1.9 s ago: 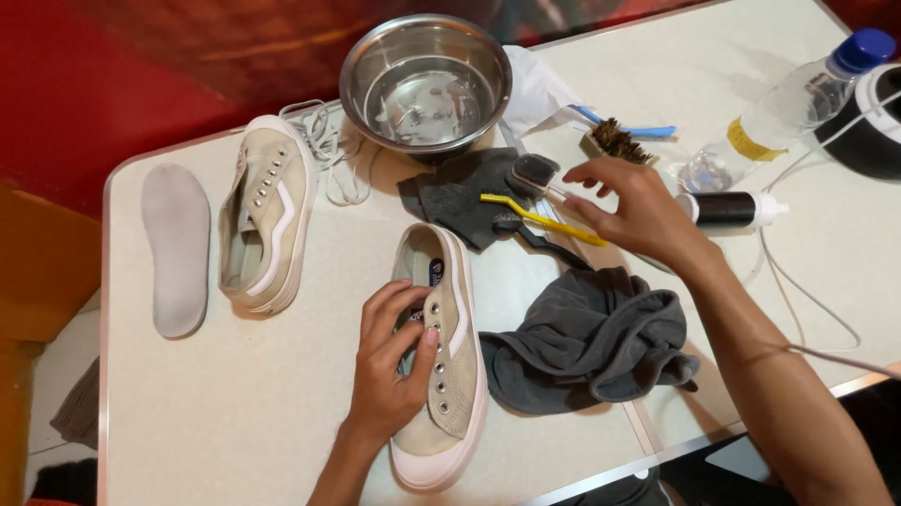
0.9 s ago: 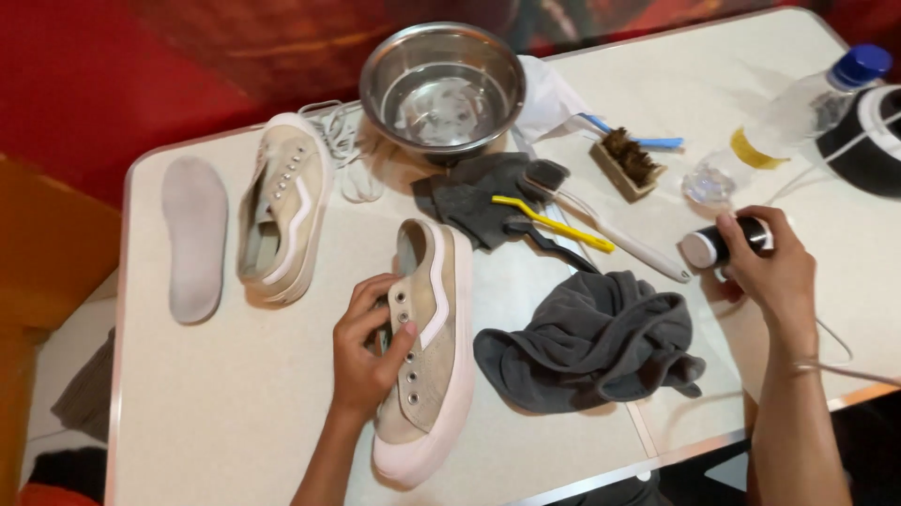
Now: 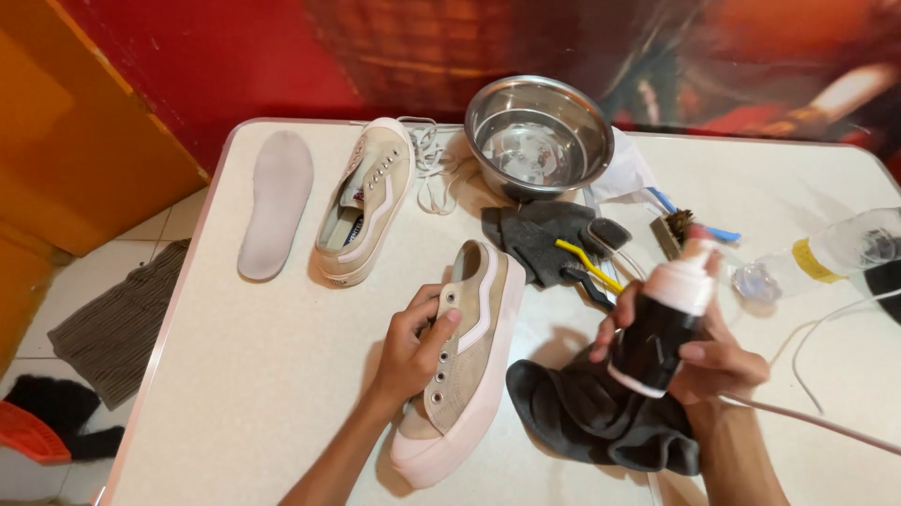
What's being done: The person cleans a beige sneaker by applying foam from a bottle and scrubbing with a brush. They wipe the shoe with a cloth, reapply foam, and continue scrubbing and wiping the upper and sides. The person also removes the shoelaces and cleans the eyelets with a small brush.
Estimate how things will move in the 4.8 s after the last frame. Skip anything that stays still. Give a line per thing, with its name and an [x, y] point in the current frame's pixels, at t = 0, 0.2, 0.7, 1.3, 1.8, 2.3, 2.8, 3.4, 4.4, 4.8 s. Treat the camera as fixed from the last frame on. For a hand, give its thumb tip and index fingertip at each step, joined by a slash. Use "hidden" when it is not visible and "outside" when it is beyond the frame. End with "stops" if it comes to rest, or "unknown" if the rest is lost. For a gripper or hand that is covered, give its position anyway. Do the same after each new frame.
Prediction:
beige sneaker: [459, 363] [468, 362] [473, 358] [479, 363] [488, 369] [478, 366] [455, 345] stops
black foam bottle with white pump: [662, 320] [583, 365] [532, 384] [730, 298] [759, 305] stops
white-handled brush with grey head: [633, 270] [633, 270] [633, 270] [633, 270] [633, 270] [652, 279] [662, 253] [560, 296] [574, 285] [544, 317]
left hand: [454, 312]/[460, 330] [463, 311]/[456, 344] [474, 318]/[479, 326] [480, 324]/[467, 341] [510, 345]/[499, 340] [486, 330]/[482, 347] [445, 292]/[436, 315] [448, 295]/[439, 314] [454, 302]/[456, 314] [455, 301]/[455, 311]
right hand: [686, 353]/[690, 236] [559, 369]/[553, 280] [538, 392]/[497, 366] [703, 294]/[769, 246] [729, 290]/[818, 296] [627, 270]/[636, 262] [673, 261]/[657, 233] [543, 317]/[515, 303] [537, 309]/[528, 292] [527, 329]/[518, 320]

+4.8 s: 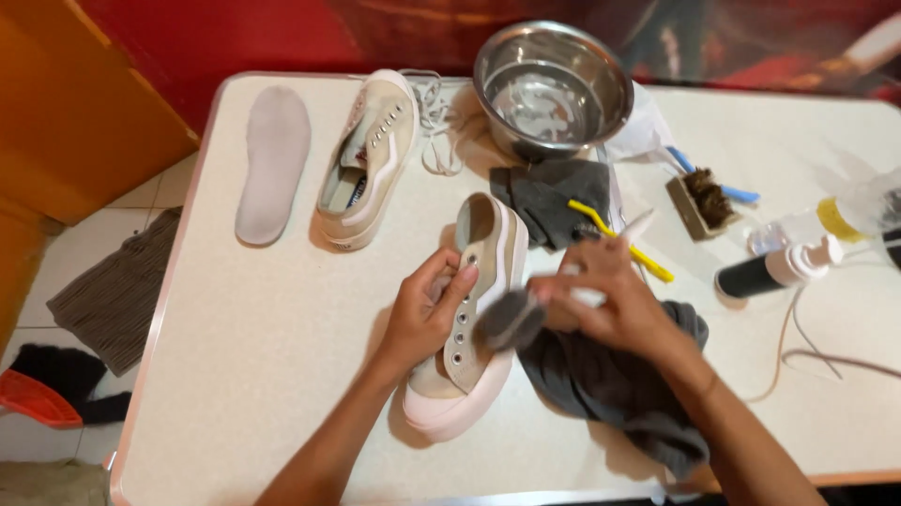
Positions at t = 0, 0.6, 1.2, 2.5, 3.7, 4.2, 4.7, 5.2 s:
beige sneaker: [469, 318] [467, 316] [465, 315] [476, 315] [471, 318] [458, 316] [452, 293] [455, 306]
white-handled brush with grey head: [563, 285] [599, 256] [543, 301] [671, 73] [589, 273] [600, 247] [590, 261] [589, 267]
left hand: [470, 270]/[469, 280] [461, 266]/[468, 285] [453, 266]/[469, 282] [462, 272]/[468, 298] [452, 265]/[469, 278] [448, 267]/[455, 258] [442, 259]/[444, 243] [454, 257]/[461, 236]
right hand: [544, 298]/[535, 288] [567, 272]/[564, 261] [509, 327]/[498, 314] [621, 65]/[606, 71] [545, 301]/[536, 290] [545, 256]/[542, 242] [551, 261]/[545, 256] [557, 274]/[542, 257]

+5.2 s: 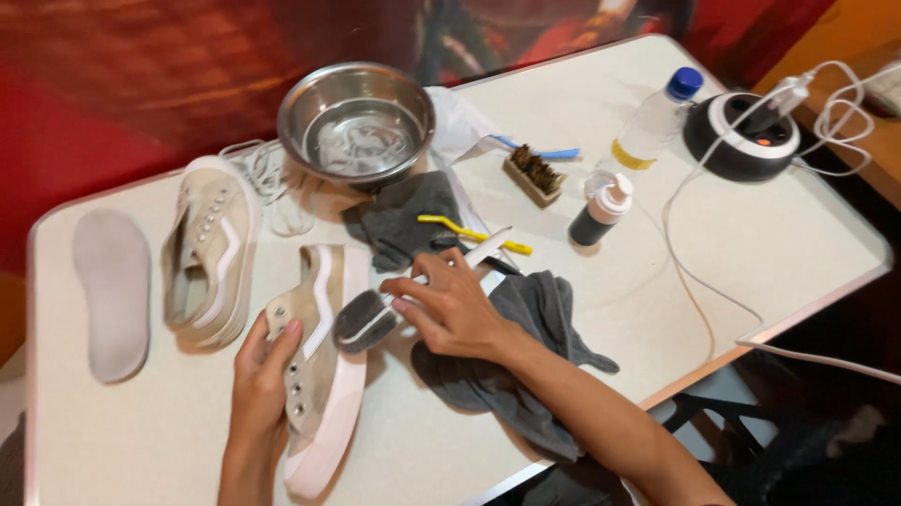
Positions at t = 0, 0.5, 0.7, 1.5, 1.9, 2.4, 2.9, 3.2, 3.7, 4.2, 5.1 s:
beige sneaker: [321, 365] [319, 360] [320, 360] [340, 362] stops
white-handled brush with grey head: [420, 284] [415, 287] [415, 286] [438, 274] [396, 339] [400, 334] [419, 322] [394, 350] [391, 328] [396, 349] [433, 277]
left hand: [298, 321]/[305, 296] [284, 318]/[295, 288] [290, 318]/[308, 294] [319, 313]/[338, 352] [326, 317]/[330, 367] [331, 314]/[322, 371] [326, 324]/[313, 377] [324, 324]/[326, 385] [333, 325]/[331, 382] [330, 326]/[325, 389] [324, 319]/[324, 379]
right hand: [398, 300]/[384, 288] [397, 297]/[381, 294] [398, 297]/[380, 292] [413, 300]/[392, 288] [378, 374]/[358, 371] [379, 367]/[363, 361] [392, 363]/[369, 356] [377, 393]/[367, 393] [370, 379]/[366, 375] [378, 395]/[375, 395] [406, 305]/[393, 300]

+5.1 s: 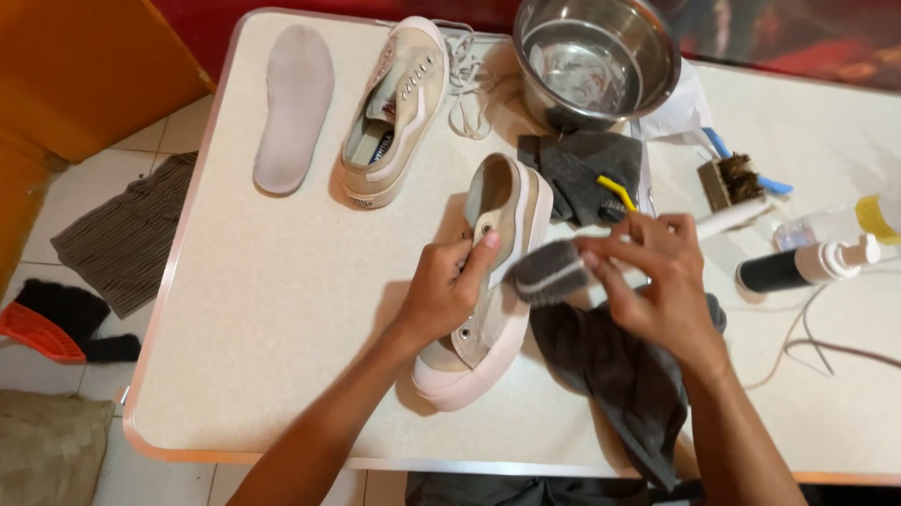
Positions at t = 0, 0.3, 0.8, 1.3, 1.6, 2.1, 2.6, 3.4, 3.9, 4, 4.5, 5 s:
white-handled brush with grey head: [633, 249] [626, 279] [614, 260] [609, 269] [588, 290] [616, 263] [636, 255] [599, 277] [586, 283] [563, 284] [570, 306] [624, 262]
right hand: [586, 263]/[575, 251] [579, 298]/[569, 288] [563, 293]/[554, 282] [564, 296]/[561, 294] [557, 308]/[547, 307] [579, 272]/[576, 266] [582, 270]/[577, 267] [548, 306]/[542, 298] [535, 320]/[524, 309] [526, 321]/[518, 316] [537, 334]/[518, 322] [578, 271]/[567, 268]

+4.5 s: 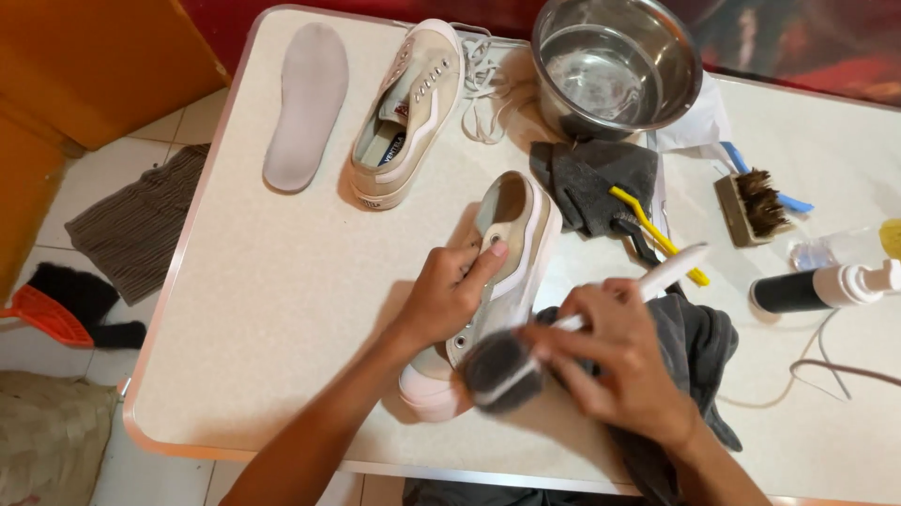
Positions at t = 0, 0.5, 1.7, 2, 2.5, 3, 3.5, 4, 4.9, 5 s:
beige sneaker: [486, 295] [498, 295] [491, 286] [495, 289] [499, 283] [502, 294] [506, 284] stops
white-handled brush with grey head: [580, 320] [638, 278] [587, 304] [588, 282] [564, 314] [652, 269] [621, 274] [603, 294] [651, 277] [639, 290]
left hand: [502, 248]/[467, 288] [503, 251]/[463, 291] [499, 246]/[461, 287] [501, 249]/[468, 291] [504, 253]/[473, 295] [507, 255]/[470, 298] [505, 254]/[474, 296] [512, 257]/[479, 297] stops
right hand: [545, 348]/[526, 334] [590, 285]/[579, 281] [539, 337]/[519, 319] [545, 320]/[523, 302] [521, 362]/[498, 348] [597, 289]/[586, 278] [574, 296]/[558, 286] [549, 346]/[531, 326] [582, 294]/[578, 289] [568, 317]/[564, 309]

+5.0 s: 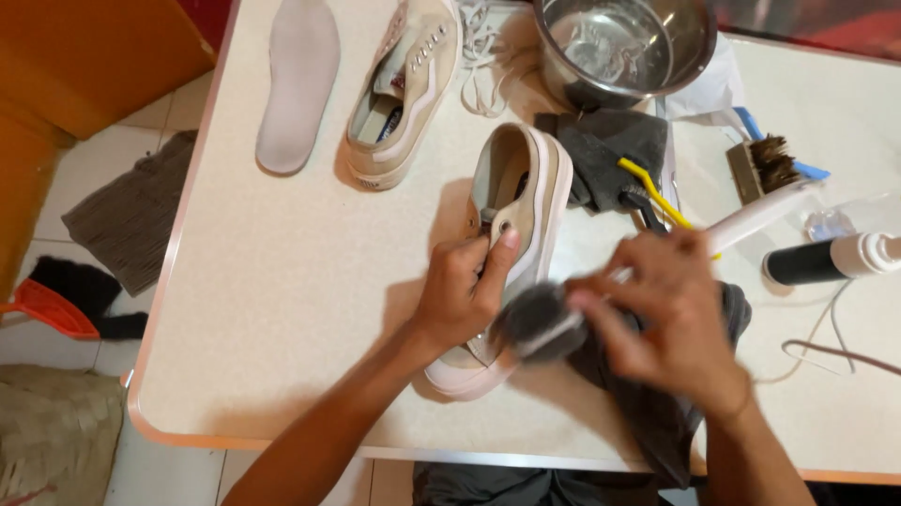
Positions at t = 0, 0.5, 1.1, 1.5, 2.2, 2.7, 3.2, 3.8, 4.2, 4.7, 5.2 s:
beige sneaker: [504, 260] [509, 259] [511, 260] [515, 266] [512, 251] [508, 249] [517, 248] [513, 251] [512, 247] [510, 252] [518, 246]
white-handled brush with grey head: [648, 267] [682, 233] [667, 244] [592, 302] [653, 247] [601, 296] [657, 257] [648, 267] [597, 299] [629, 284] [721, 186]
right hand: [573, 296]/[569, 289] [615, 233]/[614, 241] [604, 246]/[600, 250] [541, 334]/[533, 329] [597, 257]/[590, 254] [536, 343]/[541, 334] [568, 281]/[572, 274] [561, 290]/[562, 289] [527, 364]/[523, 342] [544, 332]/[542, 313] [644, 191]/[641, 190]

